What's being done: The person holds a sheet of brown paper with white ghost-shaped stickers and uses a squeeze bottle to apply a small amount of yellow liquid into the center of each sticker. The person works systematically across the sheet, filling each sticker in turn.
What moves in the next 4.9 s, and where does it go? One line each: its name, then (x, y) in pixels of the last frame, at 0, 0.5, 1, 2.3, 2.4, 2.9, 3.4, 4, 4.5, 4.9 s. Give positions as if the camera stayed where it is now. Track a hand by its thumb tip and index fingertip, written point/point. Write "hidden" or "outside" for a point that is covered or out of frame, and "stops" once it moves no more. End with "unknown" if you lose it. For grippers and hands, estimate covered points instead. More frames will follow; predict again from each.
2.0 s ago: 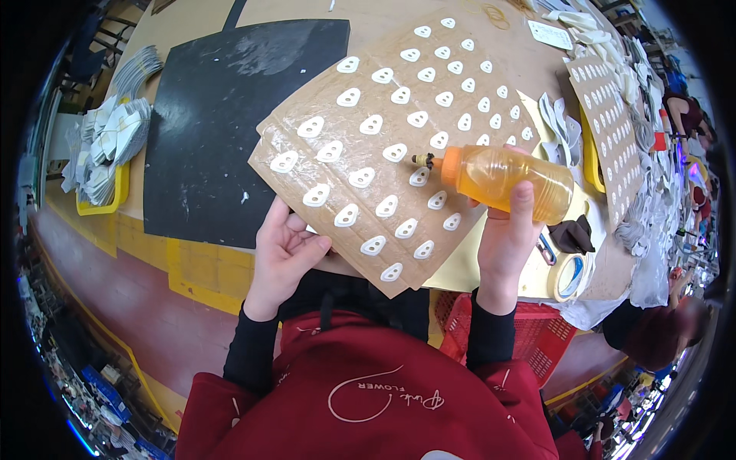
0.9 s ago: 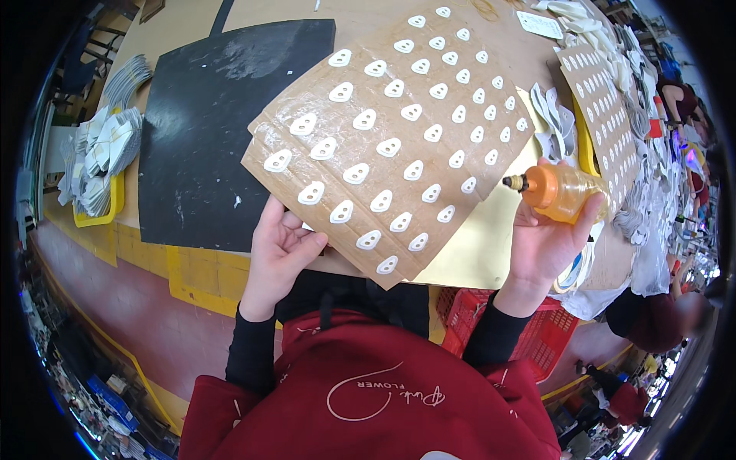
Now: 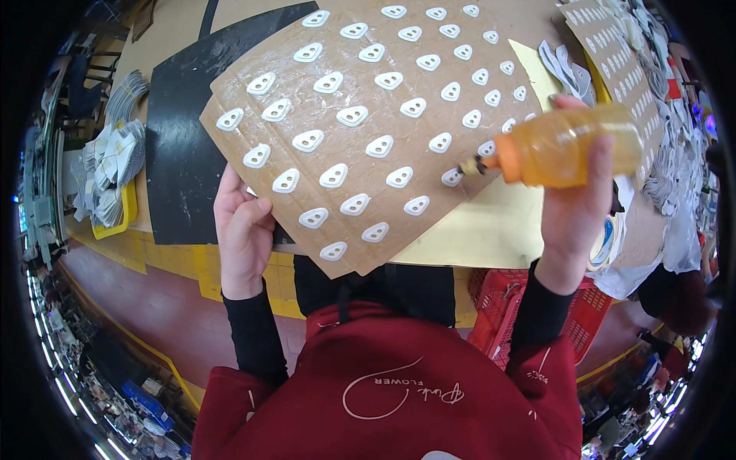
brown cardboard sheet with white ghost-shaped pieces: (375, 113) (375, 109) hidden (376, 132) (378, 132) (379, 131) (388, 134) (383, 131) stops
orange-capped squeeze bottle of yellow liquid: (561, 147) (473, 84) (457, 85) (508, 114) (509, 115) (512, 149) (501, 207) (555, 128) (551, 147) (499, 123)
right hand: (615, 140)/(580, 100) (486, 51)/(475, 58) (455, 61)/(459, 56) (560, 103)/(509, 73) (561, 104)/(510, 75) (557, 165)/(535, 93) (515, 281)/(536, 143) (637, 156)/(564, 96) (599, 119)/(523, 83) (540, 117)/(509, 80)

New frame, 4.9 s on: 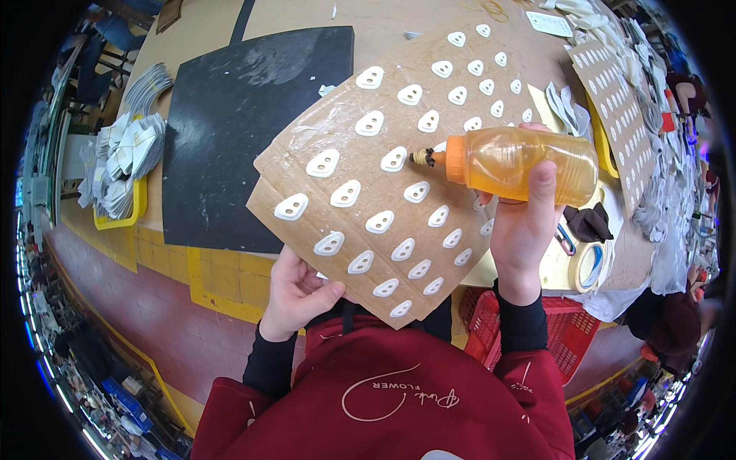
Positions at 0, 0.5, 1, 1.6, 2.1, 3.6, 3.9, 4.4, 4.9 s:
brown cardboard sheet with white ghost-shaped pieces: (408, 159) (419, 165) (442, 176) (445, 176) (437, 170) (426, 166) (429, 168) stops
orange-capped squeeze bottle of yellow liquid: (519, 164) (533, 170) (563, 184) (559, 220) (548, 207) (546, 132) (533, 143) (527, 182) (504, 222)
left hand: (340, 288)/(321, 222) (346, 300)/(334, 244) (357, 311)/(357, 270) (360, 311)/(358, 271) (354, 303)/(350, 259) (352, 294)/(350, 253) (352, 296)/(350, 254) (356, 306)/(347, 245) unknown
right hand: (553, 163)/(528, 127) (571, 180)/(547, 129) (596, 210)/(593, 129) (564, 283)/(582, 143) (571, 249)/(571, 145) (590, 134)/(557, 97) (578, 154)/(550, 104) (555, 216)/(548, 126) (504, 284)/(534, 155)

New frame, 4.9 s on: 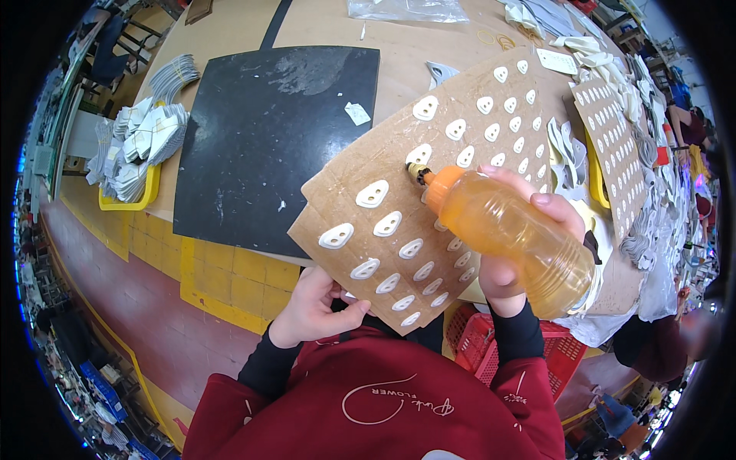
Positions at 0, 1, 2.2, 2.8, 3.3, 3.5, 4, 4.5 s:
orange-capped squeeze bottle of yellow liquid: (508, 233) (537, 166) (534, 190) (540, 183) (527, 109) (518, 99) (525, 110) (528, 126)
right hand: (508, 281)/(534, 182) (569, 162)/(550, 140) (518, 218)/(560, 136) (594, 181)/(555, 129) (562, 83)/(531, 86) (542, 73)/(514, 79) (536, 90)/(530, 77) (571, 97)/(529, 72)

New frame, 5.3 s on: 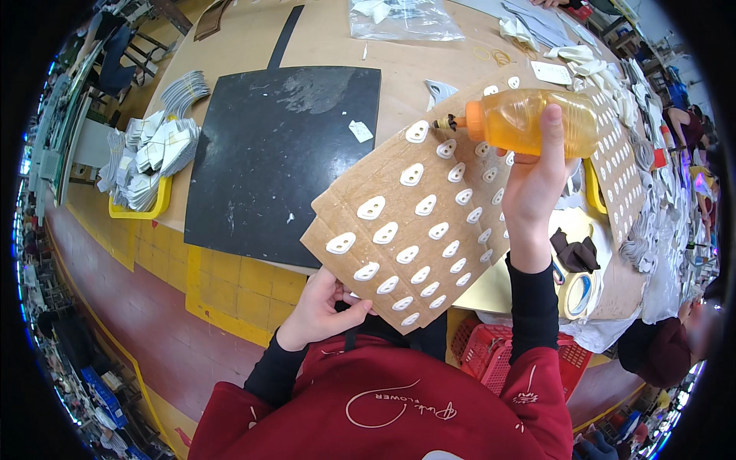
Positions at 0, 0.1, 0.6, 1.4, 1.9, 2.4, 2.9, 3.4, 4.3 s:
brown cardboard sheet with white ghost-shaped pieces: (435, 202) (436, 204) (438, 205) (439, 206) (437, 205) (439, 206) (439, 207) (439, 208) (448, 167)
orange-capped squeeze bottle of yellow liquid: (529, 122) (526, 124) (525, 148) (537, 136) (534, 125) (532, 126) (527, 130) (517, 108) (636, 236)
left hand: (366, 302)/(365, 260) (367, 303)/(365, 262) (368, 305)/(367, 267) (368, 305)/(368, 268) (368, 306)/(365, 259) (368, 304)/(368, 271) (368, 306)/(369, 272) (368, 305)/(368, 271) (345, 231)/(341, 168)
right hand: (557, 110)/(548, 100) (554, 113)/(547, 102) (546, 142)/(548, 117) (583, 137)/(550, 110) (569, 114)/(542, 105) (561, 115)/(550, 104) (539, 121)/(551, 94) (484, 118)/(501, 68) (660, 235)/(636, 202)

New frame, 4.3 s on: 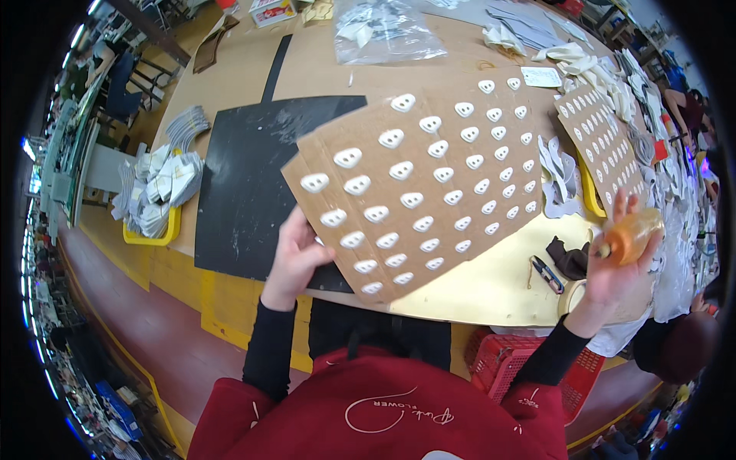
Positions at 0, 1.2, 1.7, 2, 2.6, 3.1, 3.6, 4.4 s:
brown cardboard sheet with white ghost-shaped pieces: (428, 184) (420, 170) (411, 177) (410, 176) (409, 184) (413, 186) (411, 188) (422, 193)
orange-capped squeeze bottle of yellow liquid: (631, 236) (607, 318) (568, 263) (552, 247) (499, 249) (527, 262) (510, 218) (464, 172)
left hand: (333, 250)/(328, 192) (306, 195)/(314, 159) (312, 193)/(323, 158) (311, 195)/(323, 160) (321, 216)/(325, 175) (326, 217)/(328, 176) (330, 225)/(325, 171) (346, 235)/(348, 172)
right hand: (656, 233)/(630, 200) (618, 327)/(637, 287) (565, 254)/(599, 221) (540, 246)/(582, 205) (503, 279)/(518, 212) (555, 281)/(537, 223) (552, 217)/(508, 167) (464, 154)/(449, 136)

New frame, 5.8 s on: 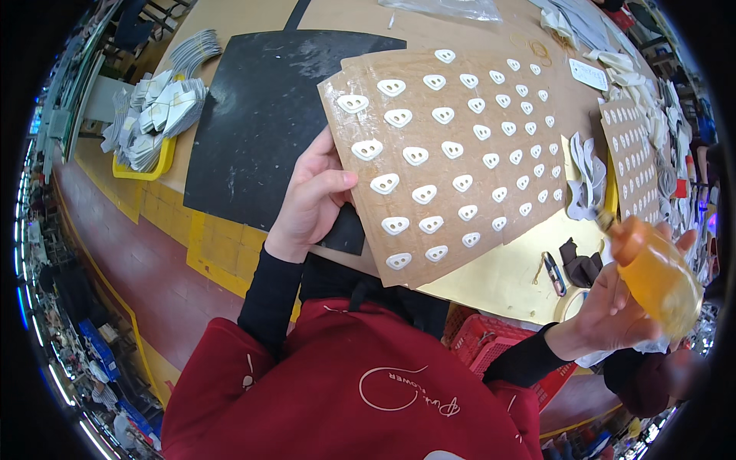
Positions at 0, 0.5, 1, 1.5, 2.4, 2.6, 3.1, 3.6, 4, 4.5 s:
brown cardboard sheet with white ghost-shaped pieces: (454, 155) (453, 154) (464, 151) (470, 151) (467, 151) (461, 149) (459, 149) (461, 150) (454, 146) (430, 138)
orange-capped squeeze bottle of yellow liquid: (655, 274) (590, 266) (522, 230) (520, 230) (553, 235) (601, 241) (569, 247) (552, 232) (567, 230) (569, 253)
left hand: (354, 170)/(358, 116) (354, 155)/(360, 109) (361, 151)/(370, 99) (367, 152)/(376, 93) (367, 152)/(373, 94) (362, 148)/(371, 97) (358, 146)/(368, 99) (358, 152)/(367, 101) (346, 141)/(358, 98) (310, 129)/(346, 117)
right hand: (663, 329)/(673, 225) (622, 291)/(599, 223) (549, 225)/(529, 187) (548, 222)/(530, 185) (609, 220)/(554, 188) (639, 237)/(604, 204) (612, 253)/(587, 215) (597, 239)/(564, 198) (608, 236)/(576, 204) (605, 258)/(576, 227)

